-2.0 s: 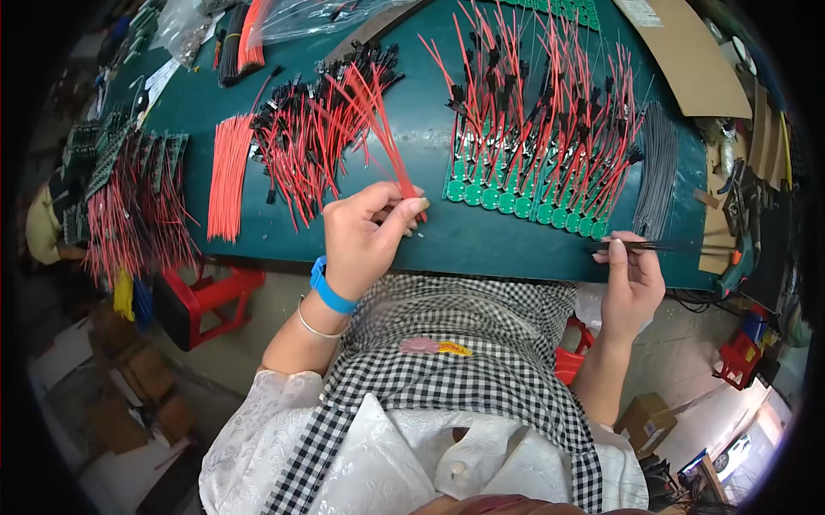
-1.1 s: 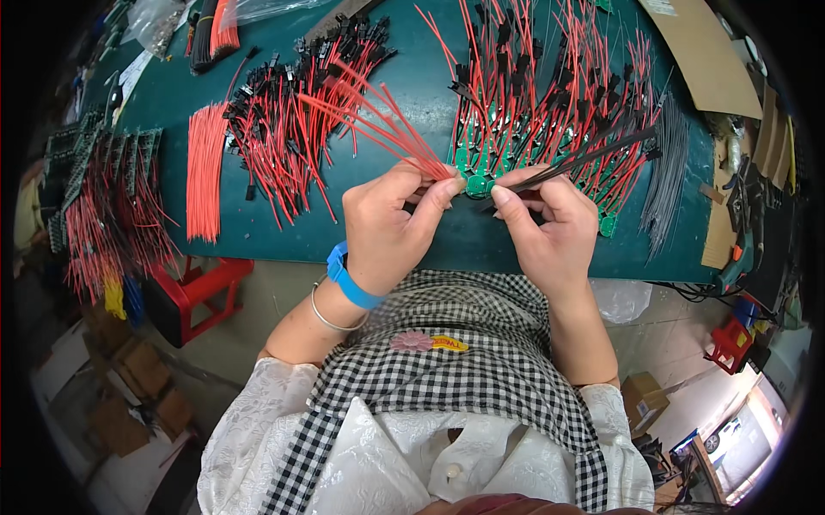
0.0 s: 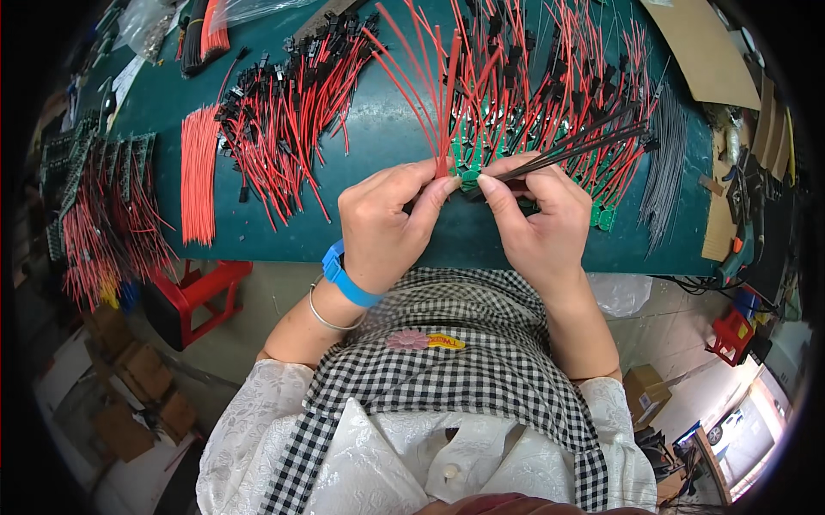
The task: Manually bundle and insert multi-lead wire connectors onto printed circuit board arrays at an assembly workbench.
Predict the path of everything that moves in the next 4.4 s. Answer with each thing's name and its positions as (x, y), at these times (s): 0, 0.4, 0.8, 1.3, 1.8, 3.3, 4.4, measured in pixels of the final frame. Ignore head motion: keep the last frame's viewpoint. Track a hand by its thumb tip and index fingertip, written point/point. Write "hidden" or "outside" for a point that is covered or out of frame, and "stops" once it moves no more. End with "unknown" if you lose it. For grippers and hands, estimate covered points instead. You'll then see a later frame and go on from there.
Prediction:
bunch of red wires: (434, 109) (415, 117) (421, 121) (397, 135) (412, 143) (425, 146) (447, 140)
bunch of black wires: (571, 148) (569, 146) (511, 144) (592, 161) (588, 158) (613, 181) (530, 164)
left hand: (445, 178)/(444, 162) (439, 188)/(437, 175) (447, 199)/(441, 191) (468, 186)/(461, 173) (468, 188)/(464, 174) (472, 190)/(466, 178) (484, 193)/(475, 182)
right hand: (487, 177)/(494, 170) (491, 174)/(497, 170) (486, 173)/(495, 167) (510, 182)/(514, 173) (509, 180)/(519, 174) (529, 200)/(534, 191) (511, 186)/(517, 168)

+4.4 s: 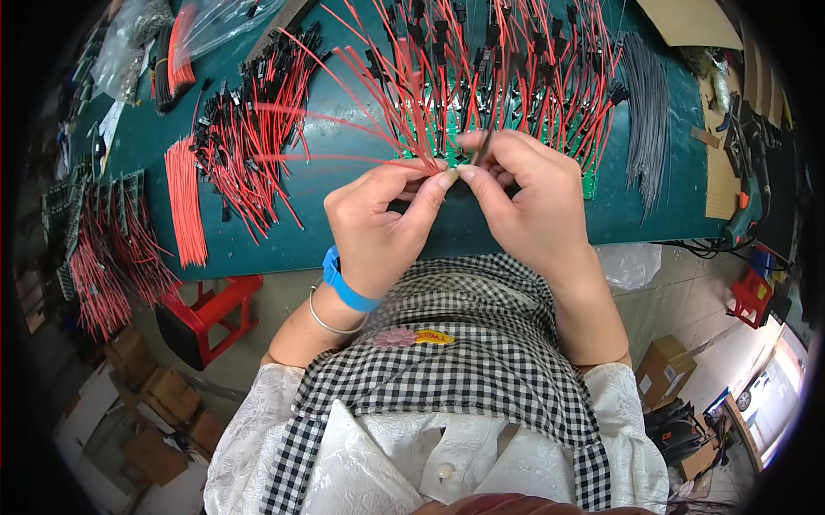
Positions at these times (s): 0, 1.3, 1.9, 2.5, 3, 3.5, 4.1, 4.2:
bunch of red wires: (397, 131) (444, 119) (448, 131) (405, 137) (400, 137) (395, 143) (445, 128) (454, 123)
bunch of black wires: (486, 139) (605, 151) (587, 159) (593, 147) (587, 146) (536, 132) (592, 141) (588, 134)
left hand: (444, 178)/(433, 168) (449, 176)/(442, 163) (461, 189)/(457, 182) (467, 176)/(458, 167) (466, 175)/(457, 169) (464, 178)/(456, 170) (467, 177)/(458, 162) (465, 176)/(456, 156)
right hand: (469, 166)/(472, 146) (513, 176)/(515, 164) (491, 152)/(491, 142) (509, 166)/(510, 156) (504, 164)/(510, 159) (493, 167)/(495, 158) (531, 175)/(540, 166) (527, 170)/(536, 164)

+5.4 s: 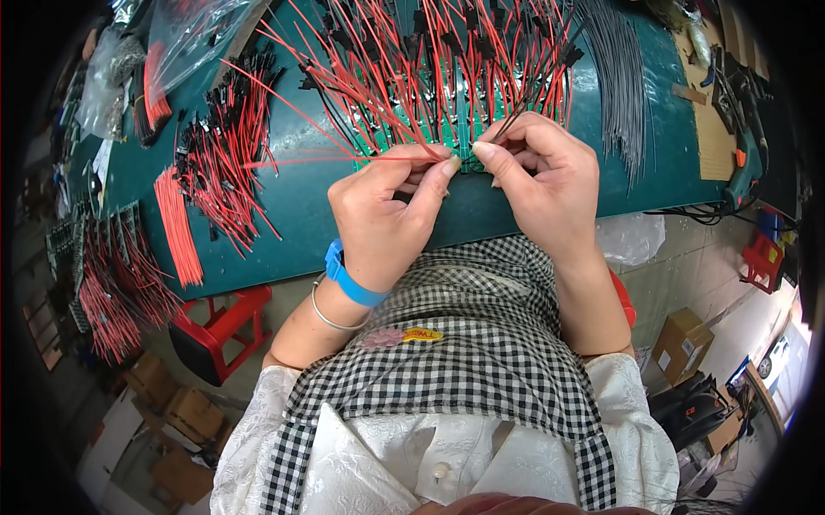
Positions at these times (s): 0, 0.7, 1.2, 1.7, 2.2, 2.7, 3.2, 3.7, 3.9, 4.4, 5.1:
bunch of red wires: (397, 129) (389, 133) (383, 150) (405, 155) (406, 142) (415, 138) (426, 139) (420, 135) (414, 138) (454, 132) (447, 139)
bunch of black wires: (518, 109) (517, 111) (499, 118) (530, 127) (529, 124) hidden hidden hidden hidden hidden hidden
few black wires: hidden hidden hidden hidden hidden hidden hidden hidden (651, 101) (654, 130) (576, 113)
left hand: (448, 165)/(440, 156) (446, 165)/(441, 161) (445, 168)/(441, 154) (451, 171)/(447, 158) (472, 164)/(466, 153) (474, 164)/(471, 156) (460, 160)/(459, 151) (454, 156)/(446, 118) (443, 160)/(441, 140) (485, 162)/(478, 157) (481, 161)/(472, 156)
right hand: (480, 146)/(489, 138) (482, 144)/(492, 140) (476, 148)/(473, 128) (506, 141)/(513, 142) (502, 141)/(515, 142) (610, 110)/(609, 103) (625, 115)/(640, 107) (630, 116)/(635, 108) (658, 126)/(650, 115) (584, 158)/(584, 163) (520, 160)/(523, 154)

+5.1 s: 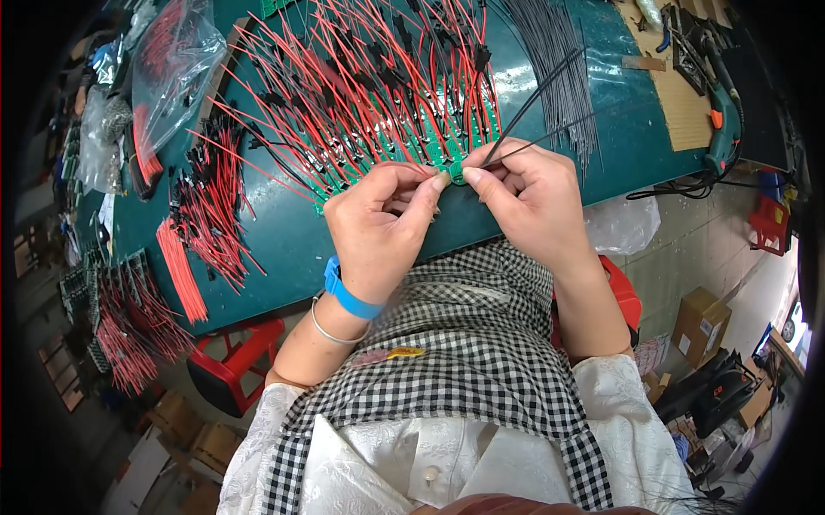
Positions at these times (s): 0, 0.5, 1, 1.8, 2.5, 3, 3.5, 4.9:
bunch of red wires: (402, 164) (413, 160) (440, 194) (423, 151) (448, 144) (449, 147) (450, 148) hidden
few black wires: (522, 113) (512, 113) (468, 117) (535, 124) (548, 105) (501, 108) (507, 101) hidden
left hand: (437, 178)/(428, 176) (437, 181)/(429, 176) (441, 179)/(432, 177) (443, 178)/(433, 167) (462, 173)/(454, 168) (463, 175)/(453, 169) (462, 172)/(455, 165) (207, 272)/(201, 283)
right hand: (474, 171)/(477, 165) (470, 172)/(473, 169) (466, 166)/(467, 146) (487, 160)/(491, 157) (489, 152)/(495, 148) (485, 155)/(482, 137) (488, 157)/(478, 137) (504, 146)/(505, 121)

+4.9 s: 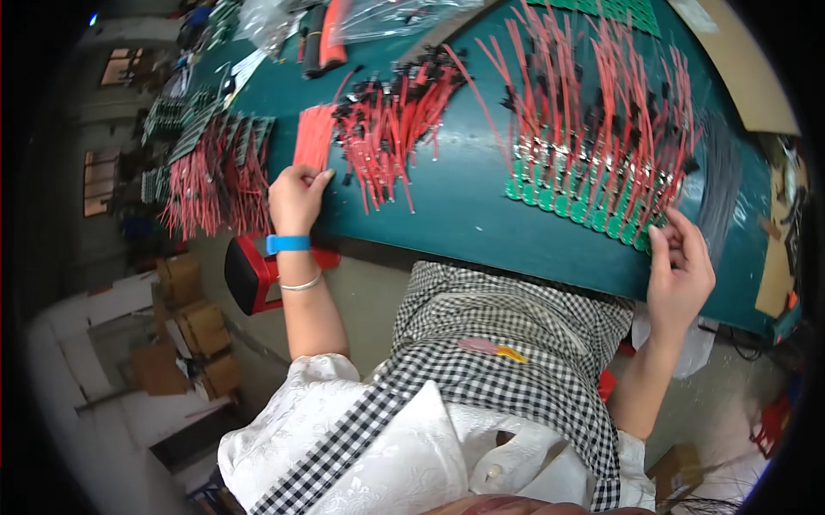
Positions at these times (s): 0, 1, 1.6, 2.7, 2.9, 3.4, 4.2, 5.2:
few red wires: hidden (276, 141) (544, 202) (620, 192) (620, 191) (634, 191) (631, 201) (633, 203)
few black wires: hidden hidden (710, 233) (725, 252) (727, 251) (729, 247) (703, 232) (695, 226)
left hand: (327, 174)/(313, 180) (285, 157)/(279, 145) (570, 232)/(573, 228) (635, 231)/(628, 227) (633, 231)/(628, 226) (633, 230)/(636, 215) (642, 240)/(643, 235) (640, 238)/(641, 230)
right hand: (656, 227)/(667, 210) (719, 232)/(726, 225) (684, 254)/(687, 256) (672, 254)/(673, 257) (673, 253)/(674, 256) (672, 250)/(674, 256) (665, 246)/(669, 249) (669, 254)/(672, 230)

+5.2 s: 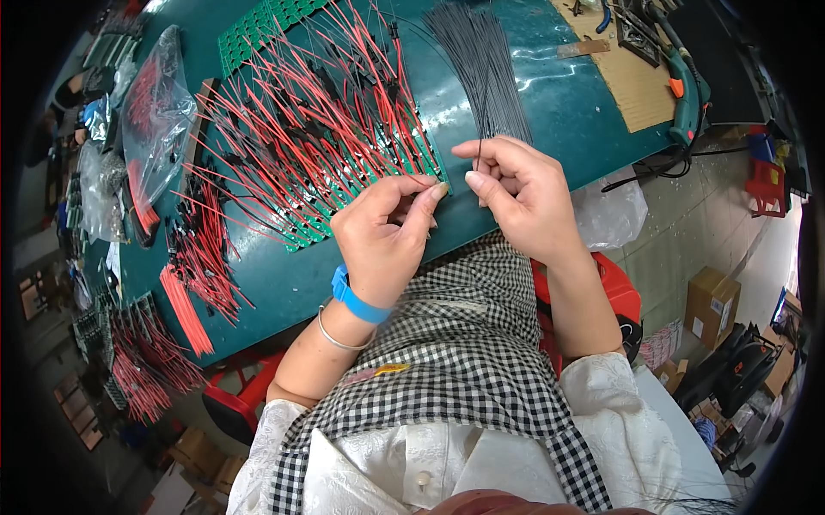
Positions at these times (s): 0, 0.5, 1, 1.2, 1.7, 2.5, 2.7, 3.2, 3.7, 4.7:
few red wires: (400, 167) (417, 158) hidden hidden hidden hidden hidden hidden hidden hidden
few black wires: (482, 129) (508, 121) hidden hidden hidden hidden hidden hidden hidden hidden
red-black lead with connector: hidden hidden hidden hidden hidden hidden hidden (334, 252) (389, 250) (287, 267)
red-black lead with connector: hidden hidden hidden hidden hidden hidden hidden (342, 242) (404, 237) (352, 225)
left hand: (432, 188)/(428, 181) (436, 186)/(426, 168) (418, 180)/(405, 134) (381, 188)/(372, 150) (229, 277)/(220, 279) (227, 205)/(228, 208) (226, 212)/(224, 221) (338, 271)/(337, 268) (383, 274)/(383, 264) (293, 280)/(286, 273)
right hand: (474, 177)/(460, 154) (496, 166)/(492, 137) (544, 122)/(545, 102) (614, 238)/(605, 222) unknown

